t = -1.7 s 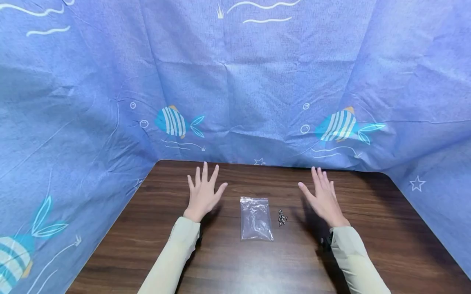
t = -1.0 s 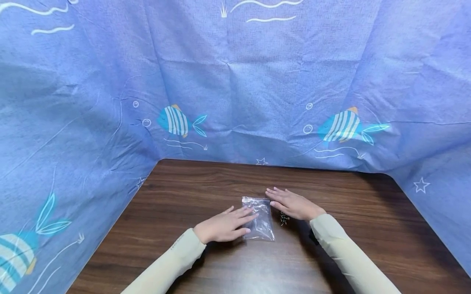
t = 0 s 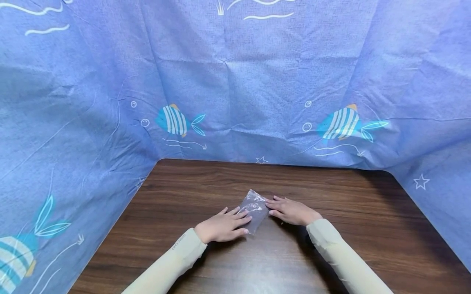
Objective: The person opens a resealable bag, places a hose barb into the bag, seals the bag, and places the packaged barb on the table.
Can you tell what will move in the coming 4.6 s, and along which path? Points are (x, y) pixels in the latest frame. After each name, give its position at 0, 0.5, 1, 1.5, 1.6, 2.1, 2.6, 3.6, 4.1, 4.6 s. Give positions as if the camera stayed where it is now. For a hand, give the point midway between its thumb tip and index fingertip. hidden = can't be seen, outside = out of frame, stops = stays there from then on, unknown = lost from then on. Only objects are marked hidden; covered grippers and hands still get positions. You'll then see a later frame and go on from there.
clear resealable plastic bag: (252, 212) (251, 207) (249, 205) (249, 205) (249, 205) (253, 207) (250, 207) (248, 205) stops
left hand: (250, 227) (245, 220) (237, 212) (238, 208) (239, 205) (253, 203) (261, 207) (260, 210) stops
right hand: (269, 210) (271, 215) (268, 222) (266, 223) (266, 220) (274, 203) (274, 203) (266, 205) stops

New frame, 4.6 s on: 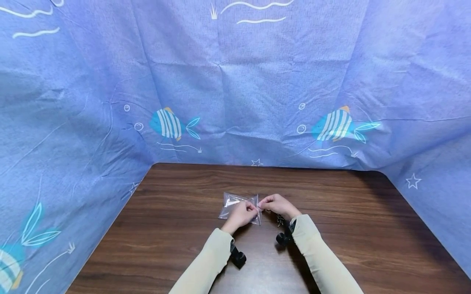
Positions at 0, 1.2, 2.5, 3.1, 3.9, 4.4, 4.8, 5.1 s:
left hand: (257, 215) (255, 213) (252, 210) (247, 205) (240, 208) (242, 210) (248, 204) (249, 201)
right hand: (260, 208) (261, 210) (261, 207) (264, 208) (268, 208) (270, 210) (266, 207) (264, 204)

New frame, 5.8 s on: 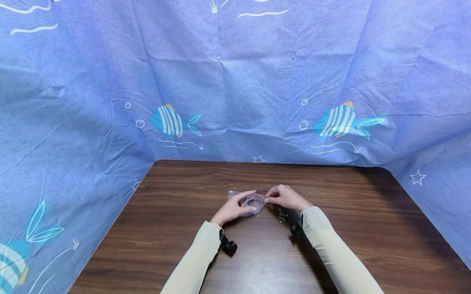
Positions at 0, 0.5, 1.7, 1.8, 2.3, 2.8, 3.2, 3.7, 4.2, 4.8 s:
small metal hose barb: hidden (280, 210) (279, 210) (279, 209) (278, 207) (273, 201) (267, 199) (263, 198) (260, 197) (254, 204)
right hand: (267, 202) (278, 207) (281, 211) (280, 211) (280, 208) (275, 201) (268, 199) (264, 199) (261, 198) (269, 201)

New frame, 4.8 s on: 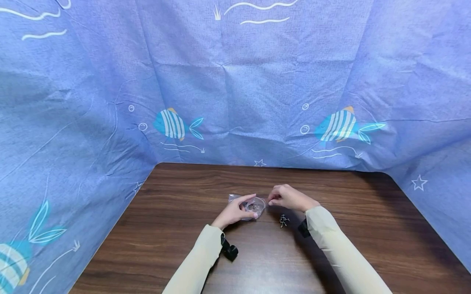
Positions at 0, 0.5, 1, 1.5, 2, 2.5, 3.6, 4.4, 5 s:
small metal hose barb: hidden hidden (286, 219) (287, 218) (287, 218) (285, 213) (268, 201) (261, 199) (251, 206)
right hand: (270, 204) (281, 211) (289, 220) (290, 221) (291, 220) (288, 214) (270, 201) (262, 201) (265, 204)

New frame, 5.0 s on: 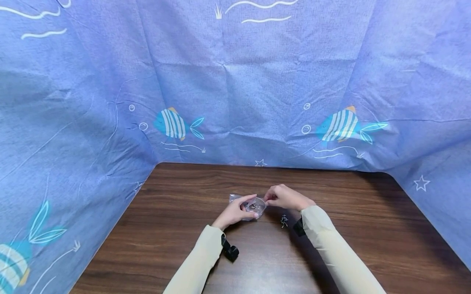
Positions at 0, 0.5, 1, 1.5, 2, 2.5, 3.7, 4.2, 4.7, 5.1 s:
small metal hose barb: hidden hidden (283, 216) (283, 215) (282, 214) (281, 214) (277, 206) (268, 203) (263, 200) (261, 201)
right hand: (266, 204) (277, 210) (284, 215) (284, 216) (284, 216) (284, 216) (279, 208) (271, 203) (264, 202) (263, 202)

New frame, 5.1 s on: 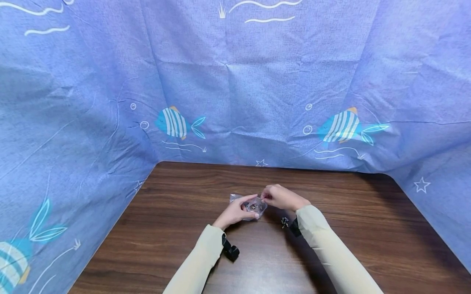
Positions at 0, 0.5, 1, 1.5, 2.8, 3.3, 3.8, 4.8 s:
small metal hose barb: hidden hidden hidden hidden (285, 216) (285, 216) (282, 212) (269, 202)
right hand: (264, 202) (264, 204) (273, 207) (282, 214) (286, 217) (286, 216) (285, 212) (271, 202)

